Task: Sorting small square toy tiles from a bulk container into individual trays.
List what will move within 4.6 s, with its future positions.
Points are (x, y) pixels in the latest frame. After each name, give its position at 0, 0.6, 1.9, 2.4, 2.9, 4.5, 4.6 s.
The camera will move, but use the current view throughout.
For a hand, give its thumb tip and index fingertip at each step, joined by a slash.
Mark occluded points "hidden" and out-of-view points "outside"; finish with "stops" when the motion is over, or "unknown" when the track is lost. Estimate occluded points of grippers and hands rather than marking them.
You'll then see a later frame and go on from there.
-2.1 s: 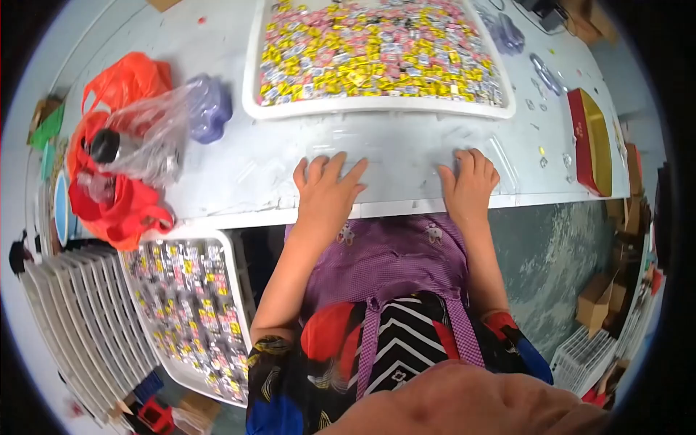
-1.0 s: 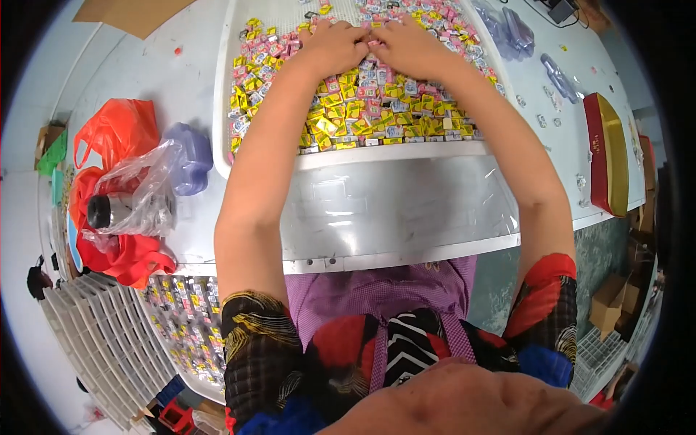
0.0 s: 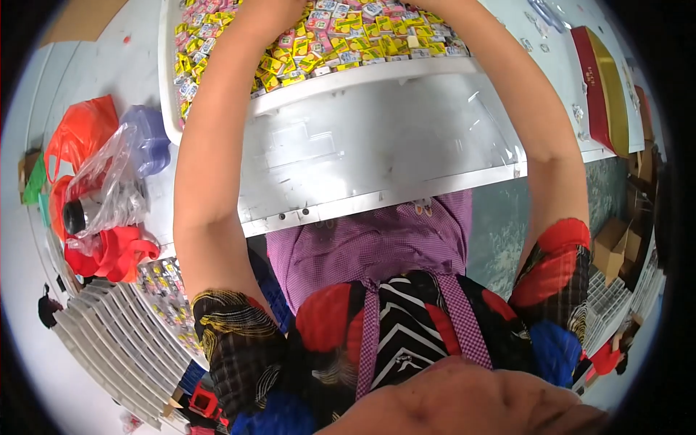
black square toy tile: hidden (458, 133) (448, 147) (437, 161) (451, 163) (460, 154) (461, 154)
black square toy tile: hidden hidden (389, 139) (399, 145) hidden (447, 155) (447, 156)
white square toy tile: hidden hidden (414, 131) (418, 139) (421, 142) (433, 156) (434, 156)
left hand: outside outside (411, 134)/(401, 127) (413, 141)/(406, 133) (419, 146)/(414, 135) (428, 159)/(427, 145) (427, 160)/(427, 147)
right hand: outside (461, 131)/(454, 122) (458, 147)/(446, 134) (441, 163)/(439, 155) (538, 110)/(538, 100) (459, 168)/(451, 146) (459, 168)/(452, 146)

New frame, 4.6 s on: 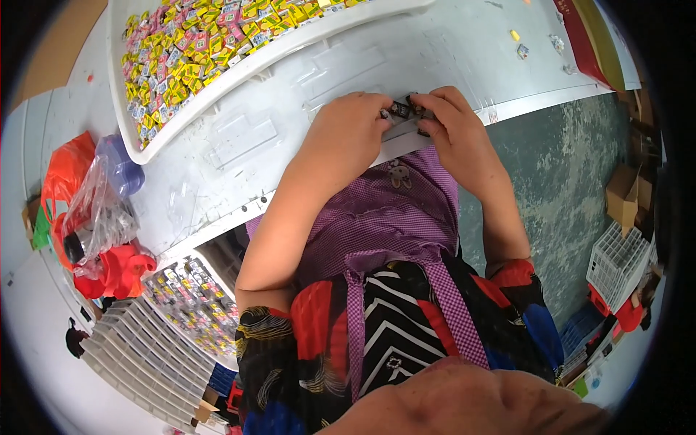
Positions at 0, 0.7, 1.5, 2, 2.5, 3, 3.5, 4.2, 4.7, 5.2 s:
black square toy tile: (418, 105) (418, 105) (419, 105) (417, 90) stops
white square toy tile: hidden hidden hidden hidden hidden hidden outside (386, 115) stops
left hand: (385, 121)/(385, 106) (380, 119)/(390, 103) (374, 120)/(398, 94) (352, 109)/(359, 89) (375, 141)/(376, 123) (299, 40)/(308, 43) (304, 11)/(296, 6) (312, 6)/(305, 6) (317, 5)/(311, 6) (363, 116)/(366, 95)
right hand: (426, 122)/(412, 100) (426, 122)/(417, 96) (426, 121)/(416, 100) (427, 123)/(416, 106) (443, 100)/(429, 86) outside outside (389, 115)/(387, 111) (396, 89)/(392, 82) outside

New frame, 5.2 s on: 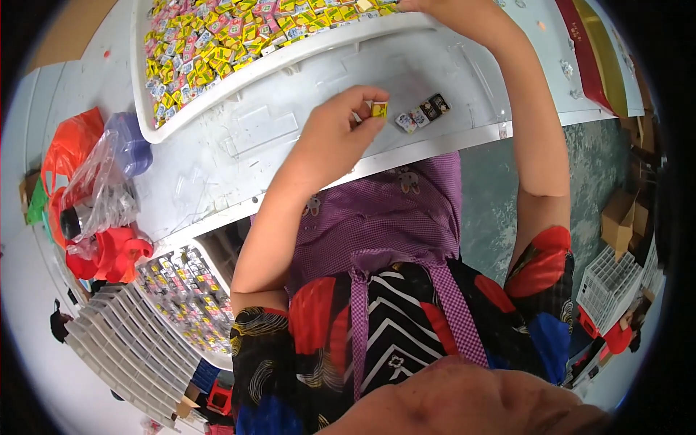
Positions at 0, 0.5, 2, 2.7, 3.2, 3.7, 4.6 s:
white square toy tile: hidden (420, 90) (397, 131) (399, 127) (391, 125) stops
yellow square toy tile: (378, 110) (366, 115) hidden (349, 144) (344, 150) (338, 157) (380, 133)
left hand: (381, 121)/(385, 102) (364, 125)/(361, 104) (357, 131)/(352, 131) (343, 155)/(337, 140) (344, 158)/(337, 142) (328, 153)/(321, 150) (374, 128)/(365, 124)
right hand: (412, 1)/(427, 0) (429, 84)/(428, 78) (395, 141)/(391, 124) (412, 142)/(405, 115) (416, 137)/(411, 107) (466, 53)/(462, 36) outside

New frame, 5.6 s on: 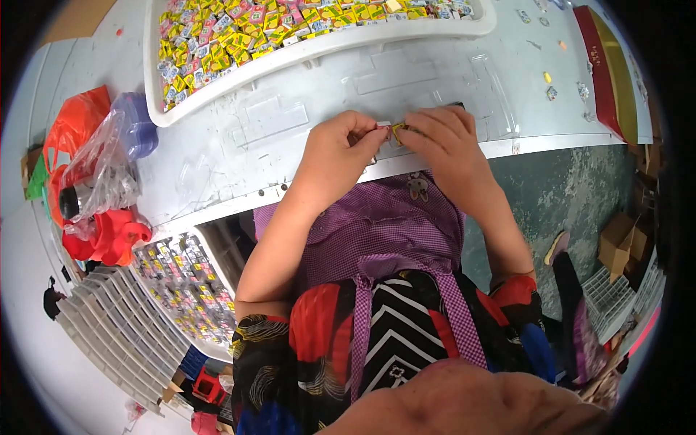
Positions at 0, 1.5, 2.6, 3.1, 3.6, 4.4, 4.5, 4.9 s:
clear plastic blister tray: (419, 117) (389, 126) stops
yellow square toy tile: (398, 132) (366, 140) stops
pink square toy tile: (383, 127) (355, 146) stops
black square toy tile: hidden (317, 151) (405, 94) hidden hidden (394, 108) stops
black square toy tile: hidden hidden hidden hidden hidden (347, 95) (330, 86) outside
left hand: (383, 135)/(377, 134) (303, 112)/(325, 120) (379, 100)/(391, 91) (376, 106)/(381, 81) (377, 110)/(381, 89) (312, 87)/(322, 62) (292, 78)/(302, 50) (298, 36)/(297, 10)
right hand: (419, 149)/(407, 132) (387, 170)/(367, 147) (412, 102)/(406, 87) (403, 105)/(397, 98) (403, 103)/(393, 92) (421, 105)/(418, 88) (425, 104)/(423, 87) (430, 115)/(432, 97)

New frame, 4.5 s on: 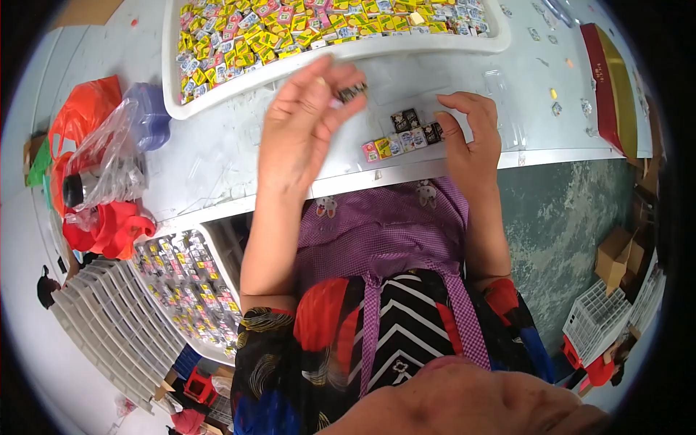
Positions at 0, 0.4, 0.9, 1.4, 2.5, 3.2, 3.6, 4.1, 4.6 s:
clear plastic blister tray: (405, 134) (405, 134) (405, 134) (402, 136) (406, 135) (183, 193) (219, 161) (212, 164) (202, 170)
black square toy tile: hidden hidden hidden hidden (440, 123) (181, 162) (231, 134) (225, 139) (217, 146)
black square toy tile: (430, 134) (430, 134) hidden hidden (429, 129) (182, 174) (227, 145) (221, 149) (213, 154)
white square toy tile: (419, 138) (419, 138) hidden hidden (421, 133) (178, 191) (218, 157) hidden hidden
white square toy tile: (407, 141) (407, 141) hidden hidden (410, 138) (180, 200) (214, 166) hidden hidden
white square toy tile: (395, 145) (395, 145) (395, 145) (395, 145) hidden (181, 211) (208, 176) hidden hidden
yellow square toy tile: (383, 148) (383, 148) (383, 148) (383, 148) hidden (183, 220) (204, 186) (201, 186) (196, 186)
pink square toy tile: (371, 151) (371, 151) (371, 151) (371, 151) hidden (186, 229) (203, 193) (199, 193) (193, 193)
black square toy tile: (411, 117) (411, 117) (411, 117) (411, 117) (410, 118) (161, 195) (200, 152) stops
black square toy tile: (399, 122) (399, 122) (399, 122) (399, 122) (400, 123) (166, 202) (199, 160) stops
pink square toy tile: hidden hidden hidden (384, 125) (392, 126) (171, 212) (199, 169) (196, 169) (193, 169)
black square toy tile: (350, 92) (334, 3) (331, 6) (331, 6) (331, 6) (331, 6) (331, 6) (331, 6) (346, 49)
left hand: (317, 81)/(326, 55) (328, 41)/(327, 15) (387, 123)/(391, 109) (366, 131)/(366, 108) (383, 118)/(383, 110) (161, 211)/(164, 206) (190, 160)/(193, 159) (248, 74)/(246, 56) (312, 6)/(302, 5)
right hand: (438, 115)/(438, 99) (443, 126)/(446, 109) (423, 137)/(424, 119) (417, 148)/(417, 124) (453, 140)/(451, 108) (261, 179)/(236, 159) (362, 146)/(355, 125) (367, 7)/outside (356, 4)/outside

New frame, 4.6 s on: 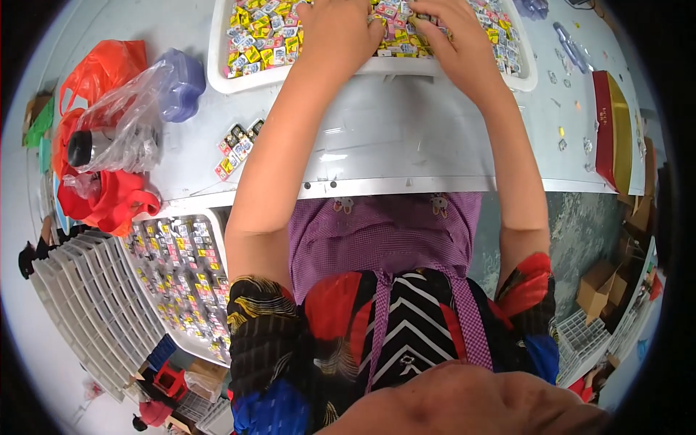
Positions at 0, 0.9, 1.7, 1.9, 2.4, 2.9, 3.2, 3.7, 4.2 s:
black square toy tile: (399, 65) (402, 136) (409, 131) stops
yellow square toy tile: hidden hidden hidden hidden (447, 83) (385, 148) (388, 149) (389, 140) (389, 140)
yellow square toy tile: hidden hidden hidden hidden hidden hidden hidden (375, 170) (378, 141)
left hand: (372, 18)/(362, 15) (381, 160)/(387, 138) (382, 166)/(391, 139) (388, 80)/(397, 51) (387, 47)/(384, 44) (385, 41)/(392, 38) (376, 25)/(374, 20) (367, 164)/(371, 161) (371, 135)/(374, 132)
right hand: (417, 28)/(411, 16) (404, 143)/(395, 128) (461, 113)/(460, 87) (460, 51)/(458, 32) (445, 81)/(441, 72) (388, 143)/(385, 137) (395, 138)/(390, 130) (401, 33)/(396, 31) (408, 33)/(400, 27)

